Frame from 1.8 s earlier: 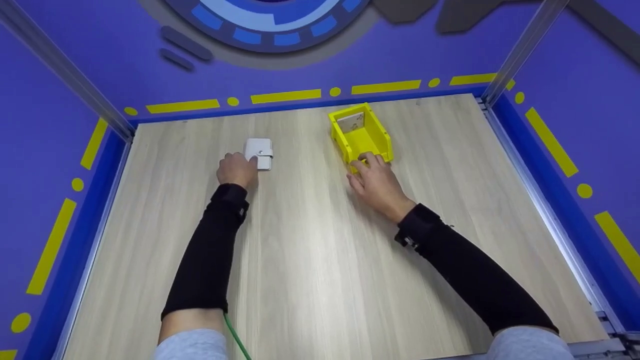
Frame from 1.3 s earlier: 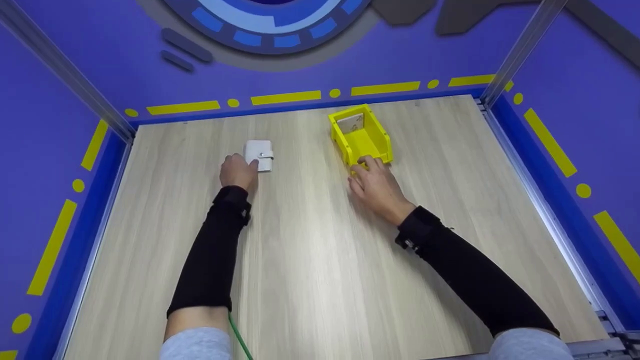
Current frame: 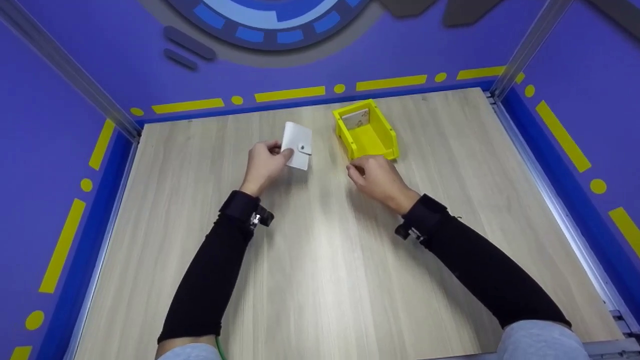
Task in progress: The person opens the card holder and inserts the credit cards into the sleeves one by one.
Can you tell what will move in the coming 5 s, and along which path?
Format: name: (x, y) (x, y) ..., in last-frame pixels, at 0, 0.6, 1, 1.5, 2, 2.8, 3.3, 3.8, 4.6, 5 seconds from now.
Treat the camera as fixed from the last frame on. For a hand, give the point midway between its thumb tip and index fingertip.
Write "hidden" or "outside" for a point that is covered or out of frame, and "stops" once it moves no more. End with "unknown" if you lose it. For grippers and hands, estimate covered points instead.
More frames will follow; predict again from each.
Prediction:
white card holder: (297, 146) (324, 161) (326, 168) (331, 167) (330, 170) (326, 173) (327, 178) (328, 182) (329, 188) (330, 187)
left hand: (293, 154) (321, 171) (324, 182) (332, 182) (328, 182) (321, 184) (322, 187) (324, 190) (325, 196) (327, 196)
right hand: (352, 173) (335, 175) (339, 182) (341, 178) (346, 177) (347, 170) (345, 174) (343, 178) stops

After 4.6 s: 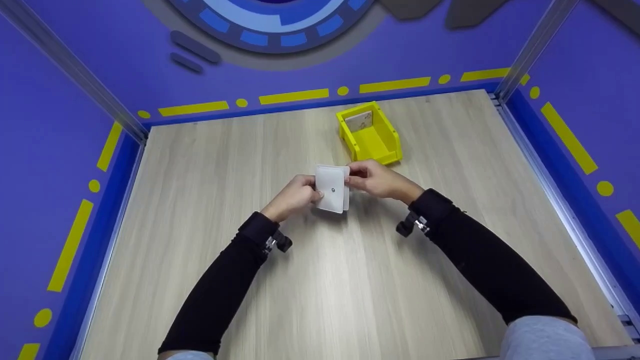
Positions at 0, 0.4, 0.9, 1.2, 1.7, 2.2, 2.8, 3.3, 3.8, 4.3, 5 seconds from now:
white card holder: (331, 189) (332, 189) (339, 190) (339, 192) (333, 192) (334, 200) (335, 205) stops
left hand: (327, 198) (329, 197) (316, 189) (315, 188) (316, 191) (312, 197) stops
right hand: (345, 183) (345, 182) (355, 183) (357, 183) (357, 182) (361, 191) (364, 196) (364, 196) (355, 192) stops

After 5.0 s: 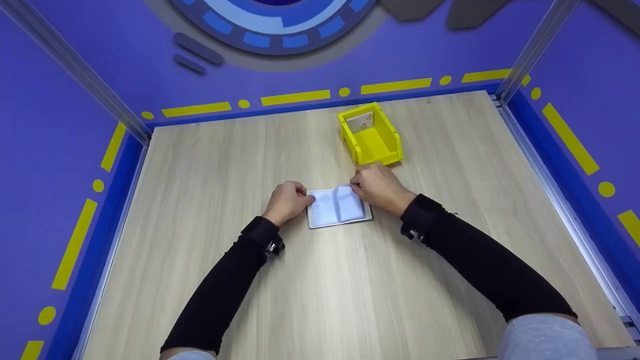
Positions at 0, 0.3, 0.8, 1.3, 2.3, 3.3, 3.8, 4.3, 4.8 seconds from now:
left hand: (315, 202) (314, 201) (312, 199) (313, 208) (313, 216) stops
right hand: (355, 190) (356, 190) (346, 188) (332, 190) (344, 194) (375, 137) (380, 125) (377, 115) (373, 114)

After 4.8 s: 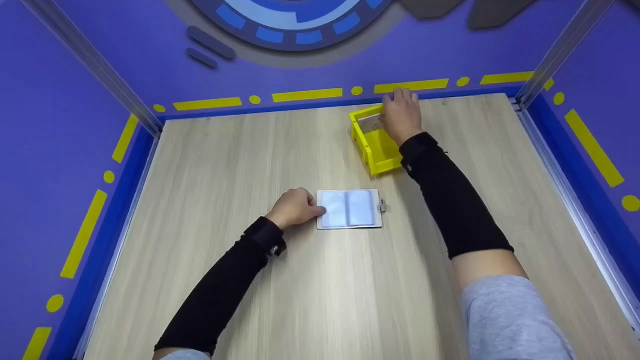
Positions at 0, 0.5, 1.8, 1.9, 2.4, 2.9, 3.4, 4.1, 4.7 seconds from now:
pale pink credit card: (372, 124) (371, 123) (372, 118) (372, 118) (373, 112) (367, 114) (347, 171) (359, 200) (355, 200)
right hand: (386, 115) (386, 113) (386, 108) (385, 109) (391, 114) (386, 121) (366, 177) (379, 207) (374, 210)

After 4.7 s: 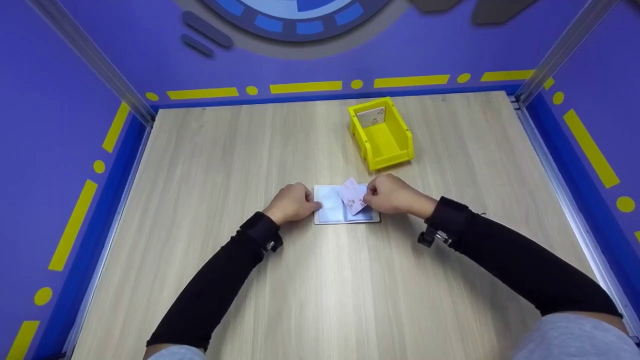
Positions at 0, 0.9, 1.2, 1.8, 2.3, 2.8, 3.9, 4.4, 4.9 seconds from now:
pale pink credit card: (353, 196) (344, 199) (339, 200) (333, 201) stops
right hand: (372, 206) (364, 211) (360, 213) (354, 214) (350, 218) (355, 196) (366, 191) stops

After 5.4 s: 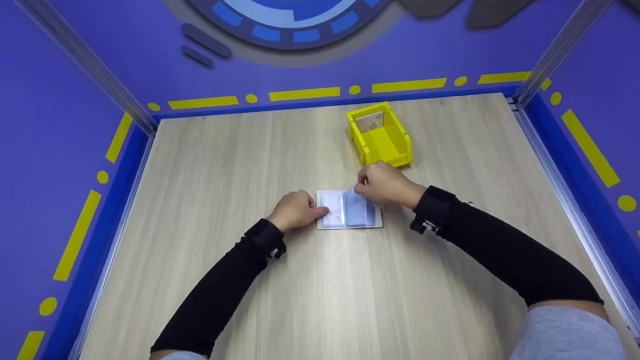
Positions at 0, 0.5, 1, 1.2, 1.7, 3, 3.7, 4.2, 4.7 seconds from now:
right hand: (362, 193) (348, 190) (337, 196) (335, 198) (334, 190) (392, 121) (383, 112) stops

